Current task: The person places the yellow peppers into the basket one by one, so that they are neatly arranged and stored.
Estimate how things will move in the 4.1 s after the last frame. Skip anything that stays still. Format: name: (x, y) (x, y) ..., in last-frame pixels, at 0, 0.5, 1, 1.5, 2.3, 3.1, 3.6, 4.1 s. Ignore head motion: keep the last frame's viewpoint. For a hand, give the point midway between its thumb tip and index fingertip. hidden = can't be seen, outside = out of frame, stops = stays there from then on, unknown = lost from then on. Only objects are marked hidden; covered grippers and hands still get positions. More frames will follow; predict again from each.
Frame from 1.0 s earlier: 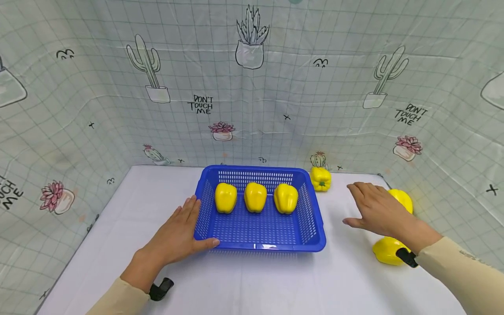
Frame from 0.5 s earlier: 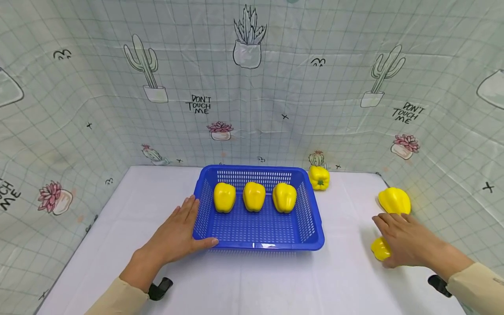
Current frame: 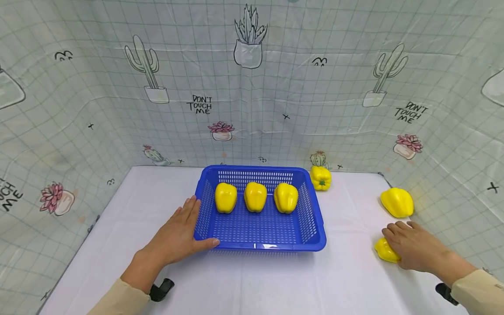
yellow bell pepper: (387, 250) (352, 224) (346, 213) (346, 211) (341, 209) (341, 207) (338, 200) (335, 192)
right hand: (389, 244) (354, 216) (343, 210) (342, 206) (341, 209) (339, 206) (339, 201) (335, 192)

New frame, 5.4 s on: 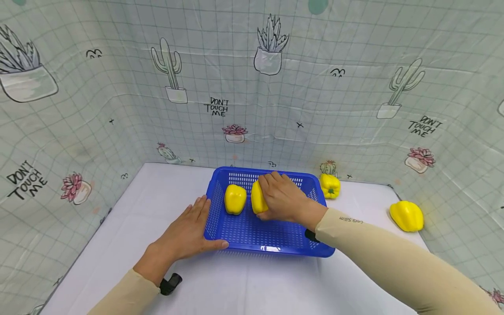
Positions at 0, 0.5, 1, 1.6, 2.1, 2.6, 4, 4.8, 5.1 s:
yellow bell pepper: (259, 197) (244, 206) (232, 217) (225, 223) (223, 224) (227, 223) stops
yellow bell pepper: (407, 216) (407, 216) (407, 216) (407, 216) (407, 216) (407, 216) hidden (402, 215) (399, 209)
right hand: (261, 198) (246, 207) (233, 216) (227, 220) (226, 220) (233, 213) (362, 180) (399, 205) (401, 211)

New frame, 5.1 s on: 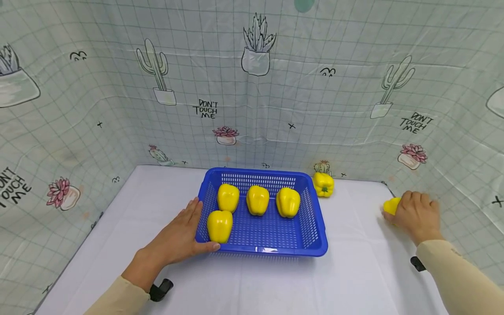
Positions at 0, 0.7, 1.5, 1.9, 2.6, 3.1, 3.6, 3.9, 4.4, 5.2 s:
yellow bell pepper: (393, 207) (393, 207) (361, 217) (361, 219) (363, 217) (363, 217) (362, 217) (361, 217) (358, 216) (355, 201)
right hand: (395, 209) (396, 214) (365, 217) (362, 220) (366, 217) (364, 218) (366, 218) (363, 216) (359, 216) (356, 203)

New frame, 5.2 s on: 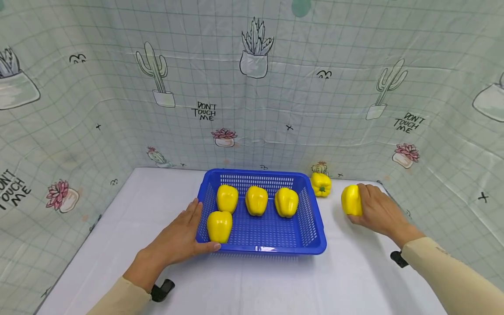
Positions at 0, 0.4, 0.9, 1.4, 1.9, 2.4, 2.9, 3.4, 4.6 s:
yellow bell pepper: (352, 200) (342, 194) (318, 184) (282, 184) (259, 204) (254, 216) (252, 223) (250, 226) (255, 228)
right hand: (353, 202) (344, 196) (321, 186) (286, 187) (263, 206) (258, 217) (255, 225) (254, 227) (255, 217)

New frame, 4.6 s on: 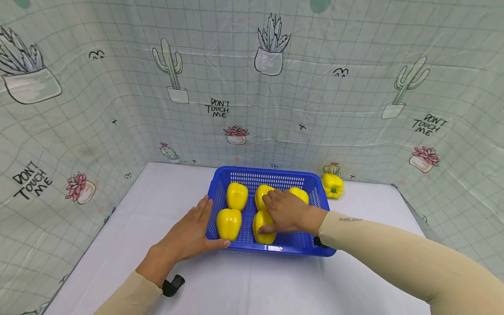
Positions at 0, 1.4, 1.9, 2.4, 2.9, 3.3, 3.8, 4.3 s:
yellow bell pepper: (332, 186) (329, 185) (332, 183) (332, 186) (349, 211) (349, 216) (348, 213) (347, 212)
right hand: (264, 216) (334, 181) (339, 183) (339, 187) (352, 204) (351, 208) (349, 208) (348, 211)

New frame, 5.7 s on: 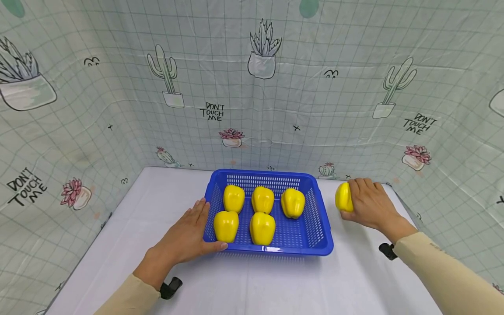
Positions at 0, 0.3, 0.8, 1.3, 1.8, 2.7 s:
yellow bell pepper: (343, 197) (338, 189) (309, 199) (296, 223) (294, 230) (293, 230)
right hand: (346, 197) (340, 189) (309, 199) (295, 220) (292, 228) (293, 228)

